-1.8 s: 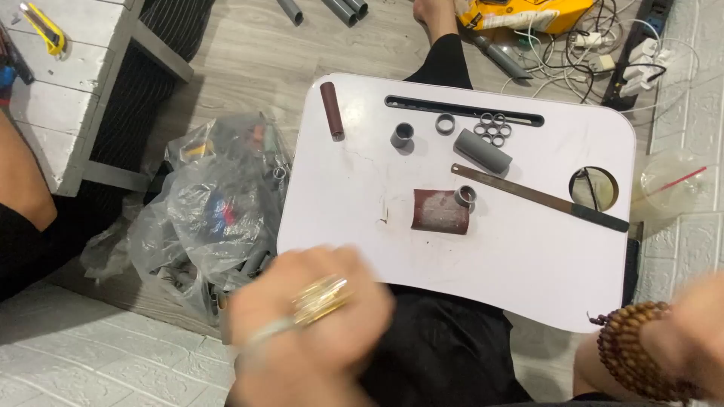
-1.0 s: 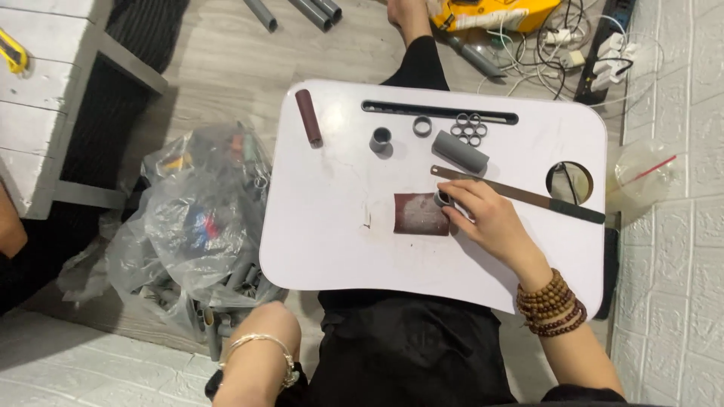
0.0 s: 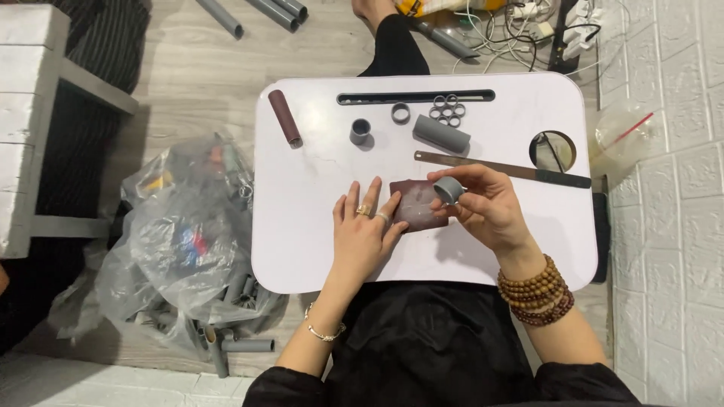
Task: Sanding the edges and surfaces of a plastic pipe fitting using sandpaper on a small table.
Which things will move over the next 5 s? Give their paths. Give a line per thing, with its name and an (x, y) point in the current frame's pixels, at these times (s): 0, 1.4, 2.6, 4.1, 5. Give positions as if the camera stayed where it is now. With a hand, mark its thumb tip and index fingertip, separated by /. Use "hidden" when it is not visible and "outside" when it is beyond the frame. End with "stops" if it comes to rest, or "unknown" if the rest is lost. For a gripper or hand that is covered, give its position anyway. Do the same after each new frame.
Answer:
short gray plastic pipe ring: (448, 190) (435, 192) (449, 202) (434, 219) (436, 222)
left hand: (408, 224)/(398, 192) (405, 221)/(395, 192) (406, 220)/(396, 191) (427, 222)/(431, 201) (429, 219)/(435, 200)
right hand: (463, 196)/(451, 168) (430, 205)/(430, 179) (450, 216)/(452, 175) (453, 226)/(449, 194) (450, 220)/(450, 206)

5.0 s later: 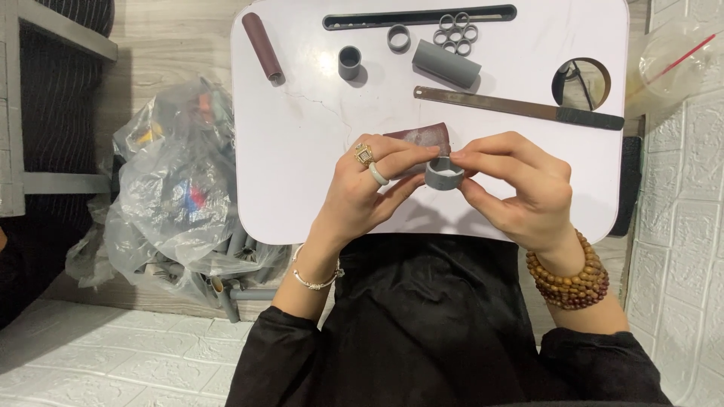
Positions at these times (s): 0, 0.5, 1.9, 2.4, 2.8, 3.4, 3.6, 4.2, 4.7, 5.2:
short gray plastic pipe ring: (443, 173) (446, 172) (435, 162) (427, 156) stops
left hand: (429, 172)/(434, 150) (431, 178)/(437, 156) (412, 171)/(411, 131) (413, 169)/(404, 127) (413, 171)/(405, 128) (413, 170)/(405, 128) (413, 171)/(406, 129) (412, 171)/(406, 128) (412, 170)/(403, 128) (409, 169)/(401, 126)
right hand: (455, 172)/(454, 156) (461, 171)/(458, 156) (445, 166)/(445, 161) (424, 162)/(434, 160) (430, 150)/(434, 153) (423, 161)/(436, 161) (424, 158)/(438, 158) stops

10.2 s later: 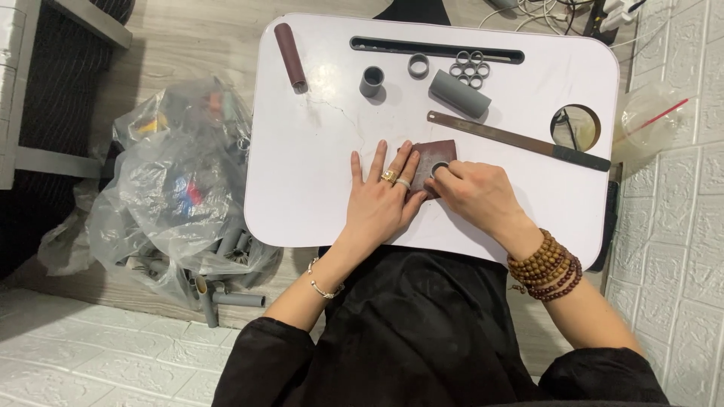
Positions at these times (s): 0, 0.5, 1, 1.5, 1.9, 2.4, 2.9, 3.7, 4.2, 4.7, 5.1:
short gray plastic pipe ring: (440, 171) (434, 158) (435, 156) (435, 160) (442, 171) (441, 170) (437, 163) (443, 173) (439, 164) stops
right hand: (433, 179)/(446, 181) (428, 164)/(442, 173) (427, 162)/(440, 170) (428, 166)/(440, 173) (435, 177)/(446, 182) (435, 174)/(442, 181) (431, 171)/(437, 171) (436, 181)/(444, 179) (431, 172)/(440, 176) stops

